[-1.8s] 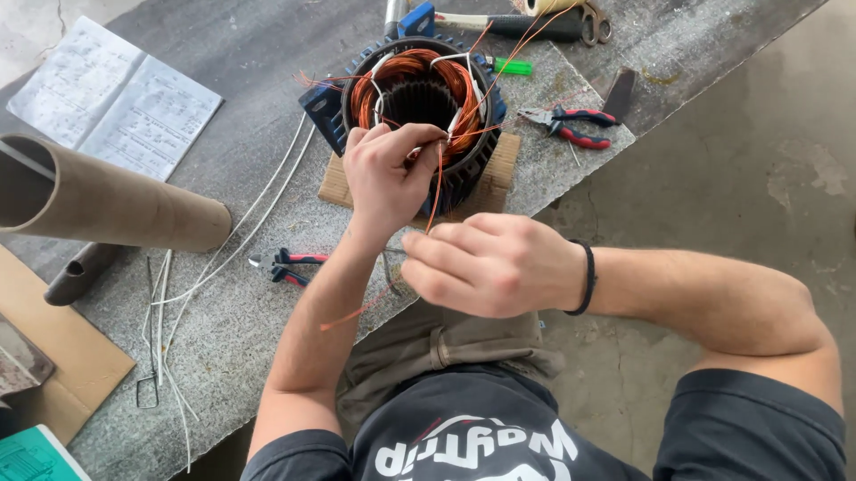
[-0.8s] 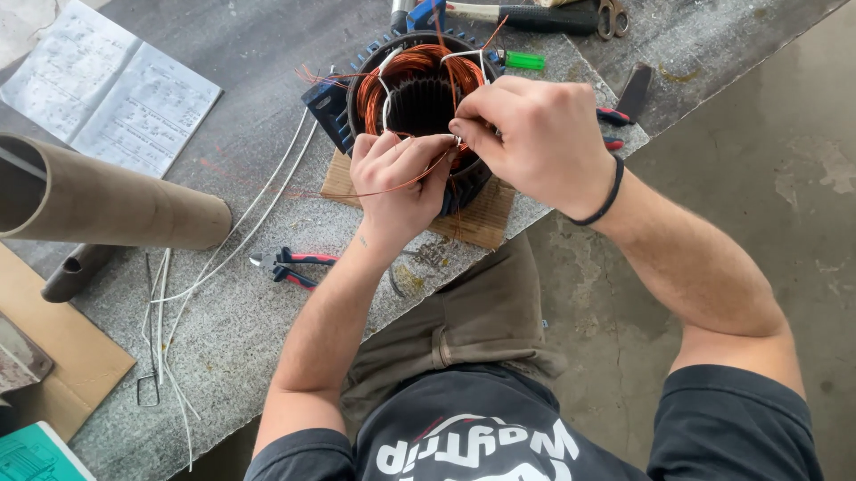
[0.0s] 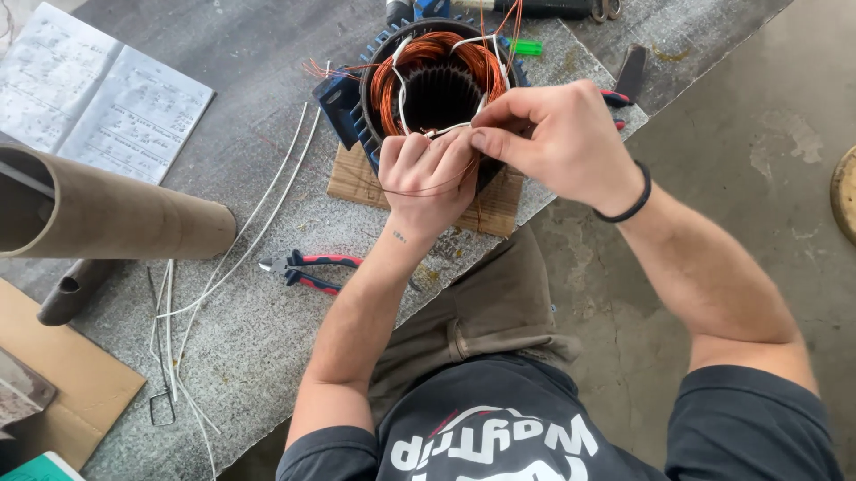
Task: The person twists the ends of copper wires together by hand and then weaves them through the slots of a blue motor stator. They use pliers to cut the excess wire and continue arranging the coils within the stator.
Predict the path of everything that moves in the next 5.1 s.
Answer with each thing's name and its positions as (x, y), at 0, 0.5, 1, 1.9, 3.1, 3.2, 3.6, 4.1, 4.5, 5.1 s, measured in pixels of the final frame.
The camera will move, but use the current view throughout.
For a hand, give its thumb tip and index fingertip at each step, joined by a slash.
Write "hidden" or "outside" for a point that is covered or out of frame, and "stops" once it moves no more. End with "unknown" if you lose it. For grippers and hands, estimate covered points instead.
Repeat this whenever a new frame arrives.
bunch of copper wire ends: (473, 155) (472, 158) (474, 156) (500, 174) (512, 207) (511, 208) (520, 184) (516, 159) (499, 169) (507, 170)
right hand: (479, 134)/(482, 119) (479, 142)/(500, 128) (477, 144)/(496, 133) (496, 142)/(484, 126) (507, 145)/(489, 131) (501, 149)/(488, 131) (494, 143)/(480, 126) (506, 142)/(488, 133) (503, 138)/(489, 146) (531, 145)/(509, 145)

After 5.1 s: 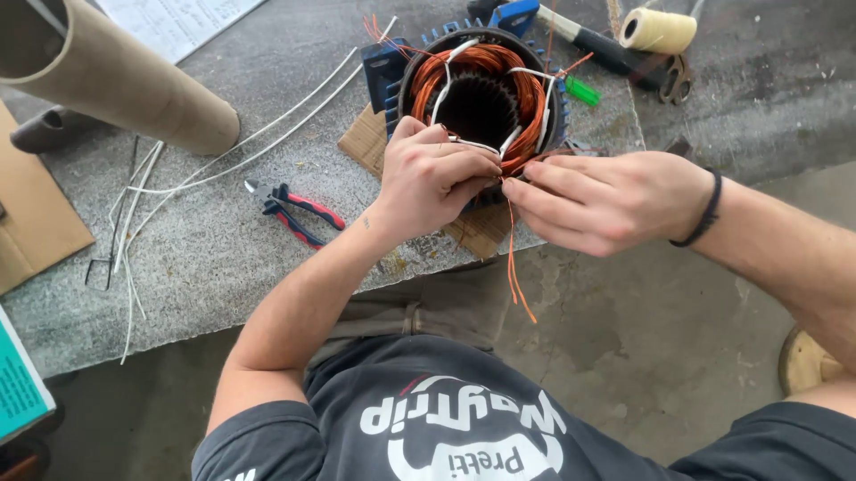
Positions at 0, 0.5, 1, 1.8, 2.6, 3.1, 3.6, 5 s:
bunch of copper wire ends: (511, 214) (504, 217) (488, 217) (503, 223) (501, 210) (499, 218) (517, 223) (502, 232)
left hand: (492, 181)/(491, 173) (479, 179)/(480, 175) (472, 182)/(471, 178) (479, 185)/(480, 174) (473, 187)/(474, 185) (469, 185)/(469, 182) (479, 198)/(479, 191) (461, 209)/(466, 201)
right hand: (543, 202)/(525, 193) (505, 181)/(506, 170) (491, 188)/(486, 175) (540, 198)/(503, 177) (491, 205)/(487, 182) (489, 201)/(484, 181) (506, 205)/(504, 203) (487, 233)/(490, 204)

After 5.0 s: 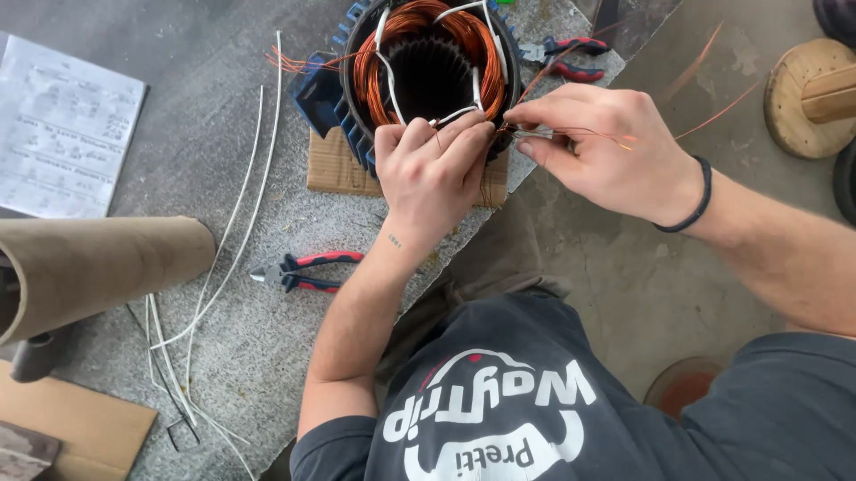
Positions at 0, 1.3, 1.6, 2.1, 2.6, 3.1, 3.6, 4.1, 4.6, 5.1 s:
bunch of copper wire ends: (542, 132) (543, 134) (564, 139) (576, 120) (559, 106) (574, 130) (556, 145) (556, 134) (555, 164) (562, 170)
left hand: (486, 136)/(489, 125) (502, 126)/(505, 114) (505, 126)/(512, 113) (509, 116)/(512, 108) (504, 127)/(505, 121) (505, 132)/(505, 126) (498, 131)/(504, 119) (504, 129)/(509, 119) (501, 134)/(512, 121) (494, 145)/(499, 127)
right hand: (528, 142)/(516, 112) (541, 118)/(526, 115) (555, 96)/(532, 92) (582, 84)/(579, 76) (545, 95)/(519, 103) (532, 129)/(523, 113) (555, 110)/(530, 106) (616, 115)/(601, 94) (548, 136)/(540, 117) (550, 120)/(526, 121)

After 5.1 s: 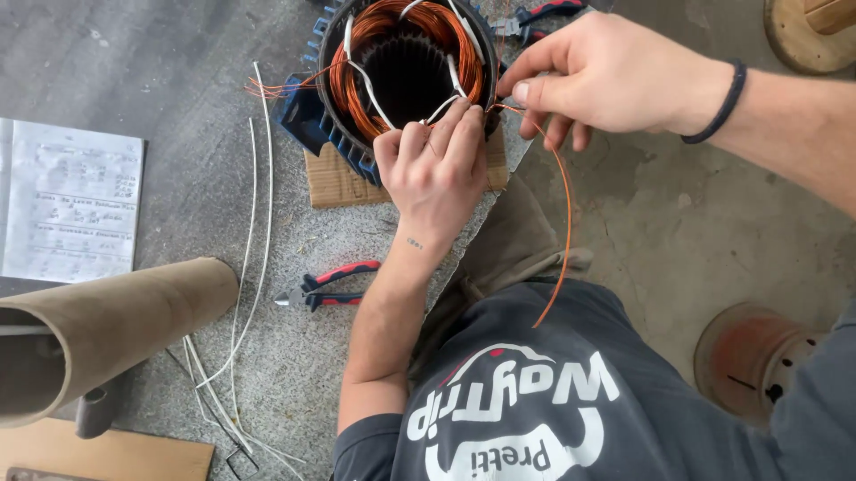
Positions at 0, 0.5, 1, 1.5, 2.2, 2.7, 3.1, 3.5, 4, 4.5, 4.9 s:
bunch of copper wire ends: (546, 136) (531, 123) (515, 120) (538, 102) (542, 89) (519, 97) (546, 127) (565, 115) (560, 88) (555, 103) (567, 113)
left hand: (474, 125)/(475, 107) (472, 125)/(469, 108) (479, 125)/(485, 108) (488, 117)/(493, 106) (487, 107)/(488, 103) (490, 112)/(491, 106) (492, 118)/(492, 113) (496, 120)/(501, 111) (489, 113)/(492, 106) (492, 117)/(495, 105) (501, 115)/(507, 100)
right hand: (523, 90)/(503, 95) (489, 99)/(487, 110) (514, 109)/(505, 96) (545, 90)/(517, 87) (578, 75)/(556, 69) (520, 103)/(500, 88) (538, 97)/(515, 105) (557, 91)/(534, 89) (587, 88)/(557, 58) (530, 102)/(514, 90) (569, 88)/(540, 95)

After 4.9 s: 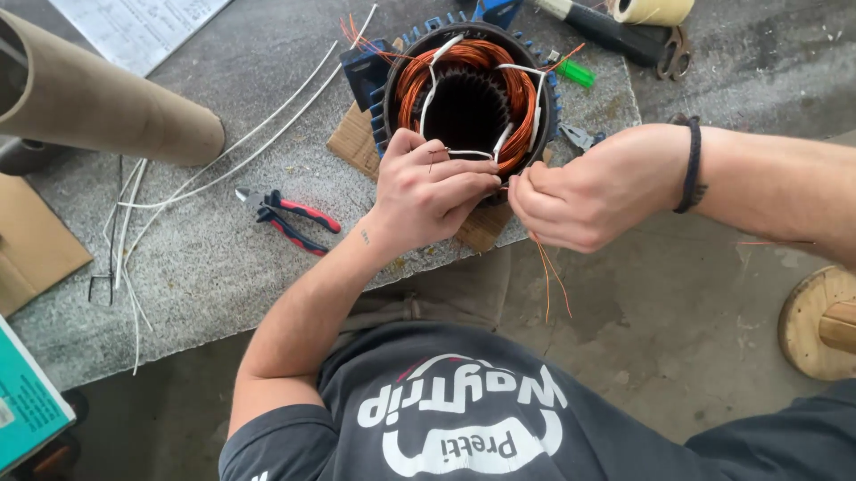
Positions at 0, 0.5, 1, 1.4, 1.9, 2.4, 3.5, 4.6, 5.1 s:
bunch of copper wire ends: (528, 220) (538, 199) (530, 199) (521, 197) (524, 193) (513, 228) (562, 194) (545, 198) (549, 198)
left hand: (484, 185)/(494, 177) (484, 186)/(490, 182) (474, 185)/(482, 180) (460, 183)/(467, 176) (461, 185)/(470, 175) (473, 192)/(479, 188) (502, 186)/(508, 181) (490, 183)/(497, 179) (500, 188)/(503, 181)
right hand: (542, 203)/(518, 191) (691, 216)/(656, 195) (543, 215)/(539, 198) (504, 199)/(503, 173) (499, 197)/(488, 182) (520, 211)/(501, 195) (538, 200)/(532, 181) (599, 213)/(589, 175) (536, 201)/(526, 183)

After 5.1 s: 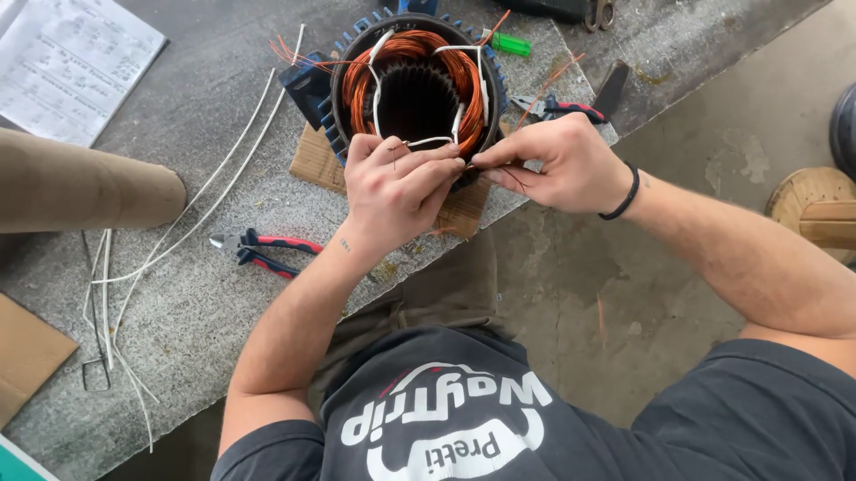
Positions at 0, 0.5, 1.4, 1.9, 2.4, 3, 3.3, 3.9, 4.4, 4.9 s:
bunch of copper wire ends: (506, 171) (507, 202) (519, 174) (503, 180) (530, 179) (527, 180) (529, 181) (532, 182) (534, 184) (534, 173)
right hand: (494, 176)/(481, 161) (507, 185)/(474, 166) (496, 176)/(484, 162) (515, 179)/(485, 161) (592, 196)/(588, 153) (526, 180)/(500, 163) (531, 182)/(499, 165) (519, 188)/(499, 172) (510, 188)/(499, 168) (502, 183)/(502, 163)

